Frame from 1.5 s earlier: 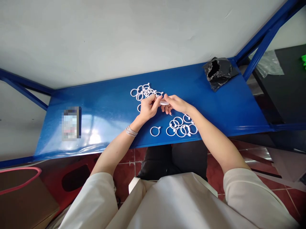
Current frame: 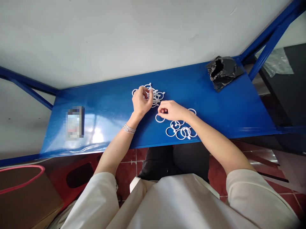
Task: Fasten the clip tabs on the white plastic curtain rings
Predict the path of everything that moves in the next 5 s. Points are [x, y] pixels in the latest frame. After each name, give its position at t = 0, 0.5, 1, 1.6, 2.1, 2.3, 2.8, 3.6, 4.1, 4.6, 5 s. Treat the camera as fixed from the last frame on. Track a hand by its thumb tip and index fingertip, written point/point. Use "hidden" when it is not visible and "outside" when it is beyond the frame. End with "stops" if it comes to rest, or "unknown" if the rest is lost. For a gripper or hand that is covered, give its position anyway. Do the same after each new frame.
white plastic curtain ring: [160, 118] [163, 97] [164, 104] [162, 98] [165, 103] [163, 102] [163, 101] hidden hidden hidden hidden
white plastic curtain ring: [179, 122] [179, 122] [179, 122] [179, 122] [179, 122] [179, 122] [179, 122] [174, 114] [165, 99] [167, 101] [166, 105]
left hand: [153, 90]/[148, 94] [162, 94]/[160, 98] [167, 100]/[160, 108] [161, 94]/[160, 104] [163, 97]/[157, 108] [161, 95]/[155, 106] [163, 97]/[156, 108] [150, 88]/[144, 93] [166, 97]/[163, 99] [170, 102]/[166, 101] [169, 103]/[165, 107]
right hand: [159, 114]/[161, 115] [161, 98]/[163, 95] [161, 105]/[168, 107] [161, 98]/[162, 96] [160, 99]/[163, 106] [160, 104]/[160, 105] [160, 105]/[160, 102] [170, 112]/[173, 111] [162, 96]/[170, 95] [163, 98]/[171, 96] [166, 106]/[168, 105]

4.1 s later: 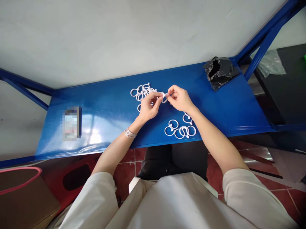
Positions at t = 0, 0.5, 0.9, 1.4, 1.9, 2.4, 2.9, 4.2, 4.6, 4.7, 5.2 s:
white plastic curtain ring: [164, 98] [167, 101] [165, 104] [163, 106] [165, 102] [163, 101] [162, 100] hidden hidden hidden hidden
white plastic curtain ring: [174, 124] [174, 124] [174, 124] [174, 124] [174, 124] [174, 124] [174, 124] [164, 97] [165, 103] [165, 104] [162, 102]
left hand: [165, 97]/[162, 98] [169, 101]/[165, 101] [168, 102]/[164, 106] [163, 104]/[159, 107] [163, 98]/[158, 105] [162, 97]/[154, 107] [158, 93]/[154, 103] [164, 95]/[158, 97] [166, 98]/[163, 103] [168, 101]/[163, 105] [161, 96]/[158, 104]
right hand: [160, 95]/[169, 95] [162, 98]/[169, 96] [165, 105]/[167, 104] [168, 104]/[171, 104] [158, 97]/[162, 101] [155, 104]/[162, 107] [157, 111]/[160, 103] [160, 93]/[167, 92] [160, 105]/[166, 103] [161, 105]/[169, 105] [161, 101]/[168, 104]

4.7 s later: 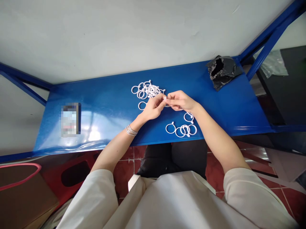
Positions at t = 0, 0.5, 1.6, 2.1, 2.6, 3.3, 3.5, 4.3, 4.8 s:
white plastic curtain ring: hidden hidden hidden hidden [192, 112] [172, 97] [170, 92] [168, 101] [167, 96]
left hand: [170, 99]/[165, 103] [164, 94]/[160, 102] [164, 95]/[160, 102] [164, 95]/[162, 100] [149, 85]/[146, 94] [155, 88]/[148, 91] [168, 96]/[160, 97] [172, 103]/[164, 105] [166, 96]/[164, 101]
right hand: [163, 103]/[171, 103] [163, 98]/[170, 103] [159, 97]/[163, 100] [157, 98]/[163, 98] [181, 111]/[183, 107] [169, 94]/[172, 93] [167, 91]/[169, 88] [165, 104]/[171, 105] [166, 97]/[168, 98]

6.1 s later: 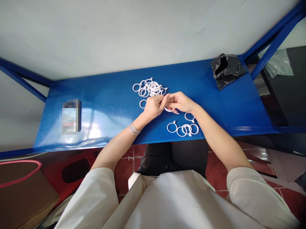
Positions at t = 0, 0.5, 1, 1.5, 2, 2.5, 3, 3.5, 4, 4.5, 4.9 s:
white plastic curtain ring: [172, 127] [172, 127] [168, 112] [168, 104] [169, 101] [167, 100] [167, 95] [167, 99] [167, 99] hidden hidden
white plastic curtain ring: [189, 116] [189, 116] [189, 116] [189, 116] [189, 116] [189, 116] [189, 116] [189, 116] [189, 116] [190, 116] [181, 105]
left hand: [170, 95]/[159, 106] [155, 84]/[148, 98] [148, 79]/[142, 93] [148, 81]/[142, 86] [173, 99]/[167, 97] [173, 98]/[160, 102] [166, 91]/[160, 101] [165, 93]/[159, 102] [168, 96]/[162, 106] [153, 84]/[148, 93] [149, 84]/[143, 92]
right hand: [161, 108]/[165, 106] [168, 115]/[169, 109] [164, 111]/[169, 111] [162, 103]/[169, 102] [162, 102]/[169, 95] [161, 106]/[166, 104] [164, 97]/[168, 95] [164, 100]/[164, 100] [161, 102]/[169, 103] [185, 116]/[186, 109] [176, 105]/[180, 103]

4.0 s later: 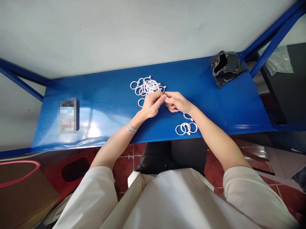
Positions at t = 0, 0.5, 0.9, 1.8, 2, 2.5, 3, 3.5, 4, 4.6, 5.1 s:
white plastic curtain ring: [188, 114] [189, 114] [180, 104] [171, 87] [169, 92] [168, 101] [166, 100] [170, 99] [166, 97] [161, 87] hidden
left hand: [167, 95]/[161, 104] [151, 82]/[147, 92] [148, 82]/[142, 90] [165, 91]/[160, 90] [168, 92]/[164, 91] [171, 97]/[166, 99] [169, 96]/[163, 101] [167, 94]/[164, 99] [168, 95]/[160, 103] [157, 84]/[153, 92] [148, 79]/[143, 89]
right hand: [160, 100]/[168, 101] [184, 114]/[185, 108] [175, 104]/[180, 102] [166, 90]/[175, 89] [163, 97]/[170, 93] [165, 99]/[171, 102] [165, 96]/[175, 102] [166, 91]/[170, 94] [162, 97]/[164, 102] [161, 102]/[166, 93] [179, 130]/[178, 123]

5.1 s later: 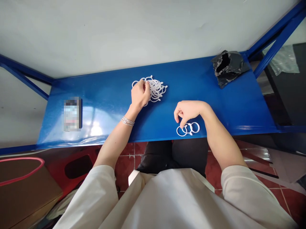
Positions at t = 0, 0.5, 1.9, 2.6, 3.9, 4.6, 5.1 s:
white plastic curtain ring: [187, 127] [183, 126] [177, 110] [177, 99] [168, 101] [170, 99] [172, 96]
white plastic curtain ring: [182, 131] [182, 131] hidden [178, 117] stops
left hand: [150, 79]/[145, 89] [146, 78]/[142, 85] [169, 141]/[172, 139] [179, 121]/[181, 124] [175, 104]/[166, 105] [168, 96]/[165, 101] [167, 93]/[164, 98]
right hand: [180, 130]/[180, 123] [179, 124]/[181, 122] [176, 108]/[175, 109] [172, 97]/[176, 98] [160, 101]/[174, 103] [166, 94]/[167, 94] [165, 102]/[166, 95]

